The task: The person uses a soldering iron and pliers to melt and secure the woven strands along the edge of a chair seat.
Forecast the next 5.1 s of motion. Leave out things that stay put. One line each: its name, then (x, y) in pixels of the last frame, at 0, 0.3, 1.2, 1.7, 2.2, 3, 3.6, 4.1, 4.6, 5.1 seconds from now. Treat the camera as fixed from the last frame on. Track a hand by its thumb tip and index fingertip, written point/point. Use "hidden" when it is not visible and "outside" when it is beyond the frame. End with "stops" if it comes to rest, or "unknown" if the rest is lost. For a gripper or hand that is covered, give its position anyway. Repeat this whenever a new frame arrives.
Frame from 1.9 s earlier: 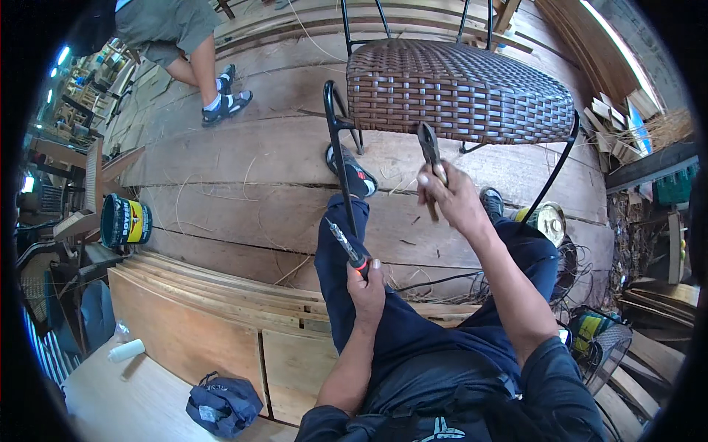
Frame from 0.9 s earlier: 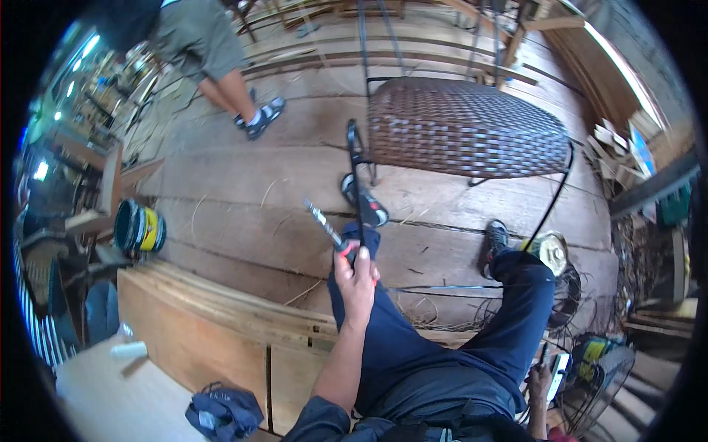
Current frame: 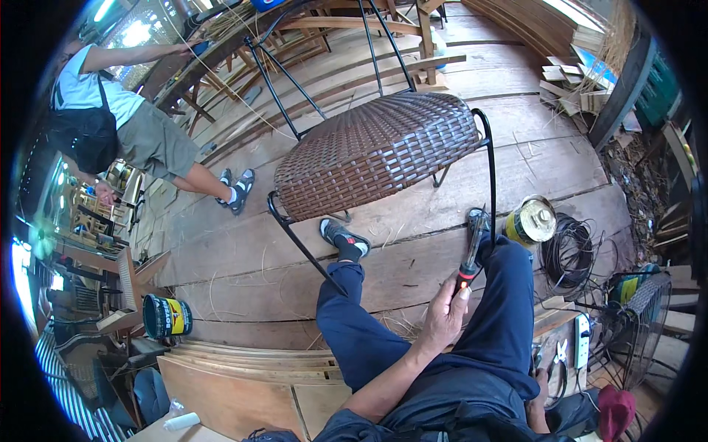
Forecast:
soldering iron with red and black handle: (470, 263) (494, 270) (635, 188) (561, 216) (525, 245) (488, 255) (482, 249) (476, 255) (486, 250) (477, 256)
brown woven chair with black metal frame: (376, 152) (376, 152) (377, 148) (384, 161) (390, 171) (393, 175) (395, 178) stops
left hand: (466, 294)/(464, 277) (486, 299)/(483, 269) (386, 190)/(353, 148) (406, 221)/(365, 181) (408, 233)/(374, 196) (399, 225)/(394, 208) (400, 228)/(396, 207) (395, 231)/(387, 206) (404, 228)/(403, 204) (399, 228)/(396, 205)
right hand: (530, 375)/(535, 372) (539, 360)/(543, 353) (616, 202)/(616, 188) (560, 234)/(562, 223) (528, 265)/(536, 249) (499, 277)/(504, 259) (499, 273)/(498, 248) (491, 279)/(494, 261) (500, 270)/(501, 251) (490, 277)/(493, 262)

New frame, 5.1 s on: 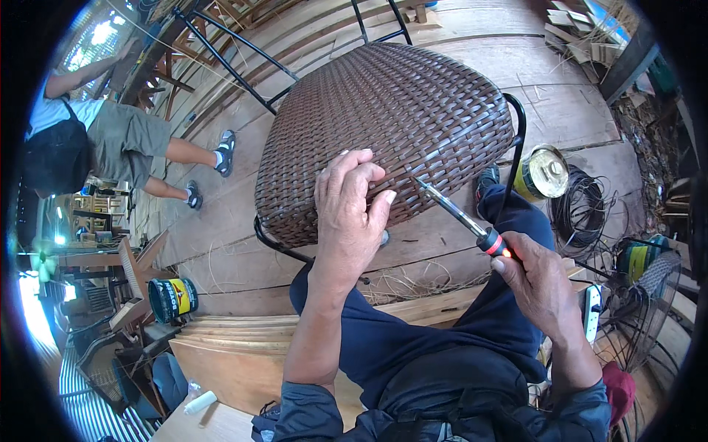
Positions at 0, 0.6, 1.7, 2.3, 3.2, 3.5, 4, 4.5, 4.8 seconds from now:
soldering iron with red and black handle: (482, 234) (474, 237) (476, 231) (480, 227) (481, 228) (480, 229) (487, 239) (533, 214) (499, 228)
brown woven chair with black metal frame: (382, 135) (380, 140) (377, 146) (370, 146) (366, 145) (364, 146) (374, 146) (390, 135) (391, 132)
left hand: (385, 198)/(379, 172) (382, 196)/(380, 175) (386, 197)/(385, 175) (393, 198)/(392, 176) (399, 197)/(396, 173) (395, 196)/(393, 174) (394, 195)/(391, 176) (396, 184)/(385, 174) (388, 185)/(374, 148)
right hand: (497, 264)/(503, 243) (490, 266)/(495, 246) (494, 264)/(498, 237) (500, 259)/(508, 241) (499, 260)/(508, 239) (497, 263)/(508, 242) (508, 272)/(519, 252) (530, 248)/(540, 228) (510, 258)/(515, 235)

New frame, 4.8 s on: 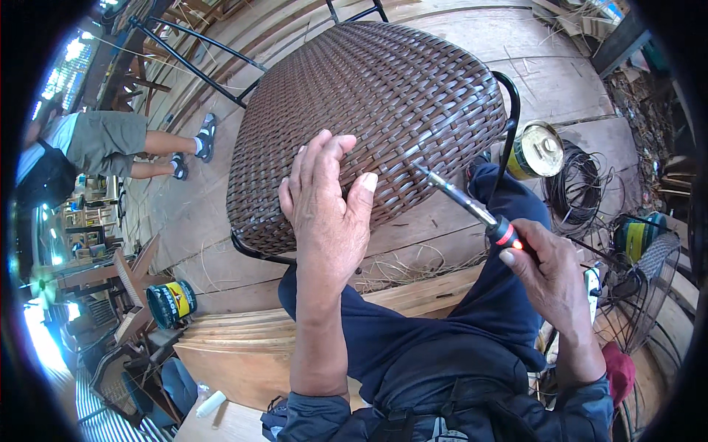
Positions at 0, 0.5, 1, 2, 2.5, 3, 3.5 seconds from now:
soldering iron with red and black handle: (492, 223) (484, 224) (491, 221) (486, 223) (486, 224) (486, 222) (535, 226)
right hand: (505, 256)/(511, 230) (497, 253)/(503, 233) (502, 250)/(508, 228) (495, 254)/(504, 238) (493, 256)/(505, 235) (494, 256)/(505, 234) (531, 263)/(544, 244)

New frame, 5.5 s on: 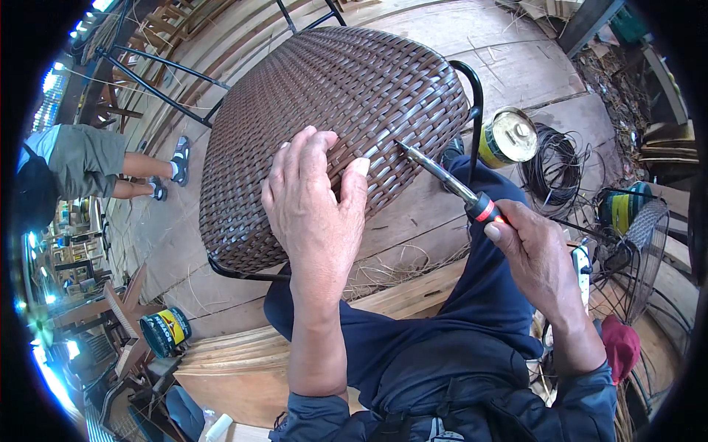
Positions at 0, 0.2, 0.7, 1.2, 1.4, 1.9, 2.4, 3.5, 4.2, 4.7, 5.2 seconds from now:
soldering iron with red and black handle: (473, 200) (471, 202) (469, 202) (467, 206) (472, 205) (579, 215) (463, 274) (411, 279) (401, 283) (394, 277) (397, 267)
brown woven chair with black metal frame: (334, 124) (331, 124) (329, 125) (324, 126) (318, 127) (306, 139) (287, 155) (306, 150) (308, 153) (310, 155) (314, 155)
left hand: (356, 166)/(328, 138) (355, 166)/(327, 139) (356, 167)/(328, 137) (358, 165)/(328, 138) (364, 161)/(331, 137) (402, 129)/(358, 100) (325, 190)/(299, 170) (321, 204)/(308, 184) (290, 215)/(276, 200) (312, 210)/(299, 193) (316, 208)/(306, 196)
right hand: (491, 225)/(497, 217) (489, 229)/(494, 216) (485, 230)/(492, 219) (482, 234)/(488, 223) (484, 237)/(489, 227) (560, 253)/(548, 228) (463, 316)/(447, 302) (420, 307)/(410, 311) (410, 311)/(405, 315) (403, 305)/(404, 308) (406, 298)/(411, 303)

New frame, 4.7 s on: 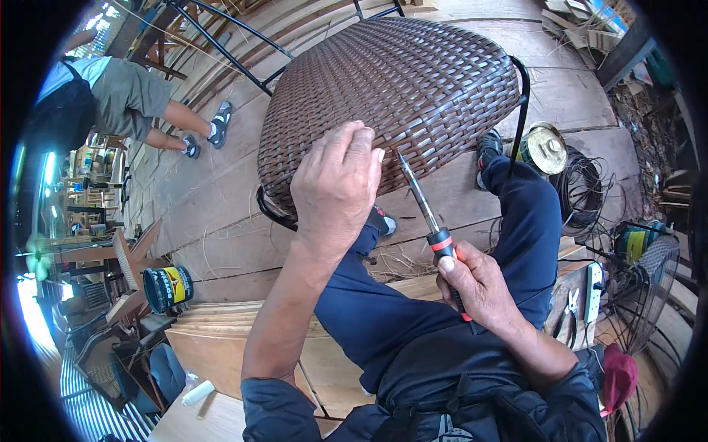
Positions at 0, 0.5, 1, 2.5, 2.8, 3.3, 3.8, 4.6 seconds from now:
soldering iron with red and black handle: (436, 232) (440, 224) (452, 214) (482, 215) (516, 211) (454, 232) (428, 232) (423, 225)
left hand: (374, 154)/(367, 133) (378, 152)/(373, 137) (376, 150)/(372, 138) (377, 141)/(368, 127) (392, 142)/(373, 117) (354, 135)/(344, 121) (347, 167)/(339, 145) (350, 165)/(348, 144)
right hand: (442, 259)/(439, 268) (445, 252)/(446, 264) (458, 246)/(466, 233) (484, 251)/(498, 226) (504, 243)/(507, 227) (455, 263)/(459, 255) (433, 260)/(437, 252) (427, 255)/(434, 251)

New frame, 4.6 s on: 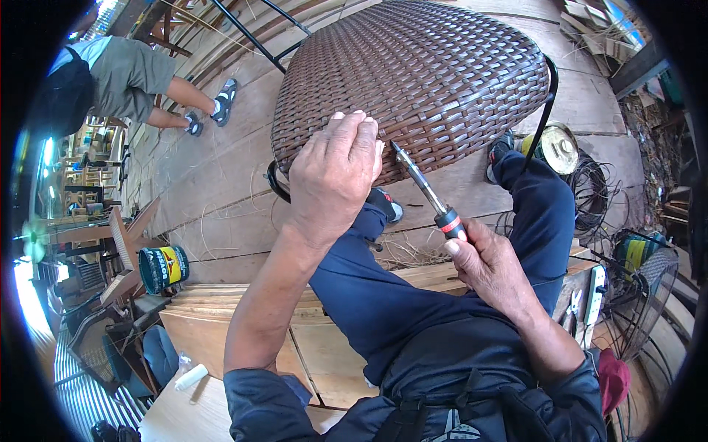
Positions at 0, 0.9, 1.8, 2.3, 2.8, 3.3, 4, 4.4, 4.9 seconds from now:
soldering iron with red and black handle: (442, 213) (451, 206) (442, 233) (422, 226) (421, 224) (419, 224) (433, 226) (428, 222) (429, 220)
left hand: (371, 145)/(372, 122) (372, 144)/(364, 120) (314, 124)/(308, 108) (320, 138)/(311, 119) (322, 138)/(311, 117) (322, 138)/(310, 116) (351, 148)/(345, 131) stops
right hand: (446, 245)/(450, 241) (453, 242)/(458, 216) (447, 264)/(453, 257) (429, 253)/(436, 245) (427, 253)/(431, 241) (426, 256)/(438, 250) (438, 256)/(445, 252) (433, 251)/(438, 248) (431, 257)/(436, 241)

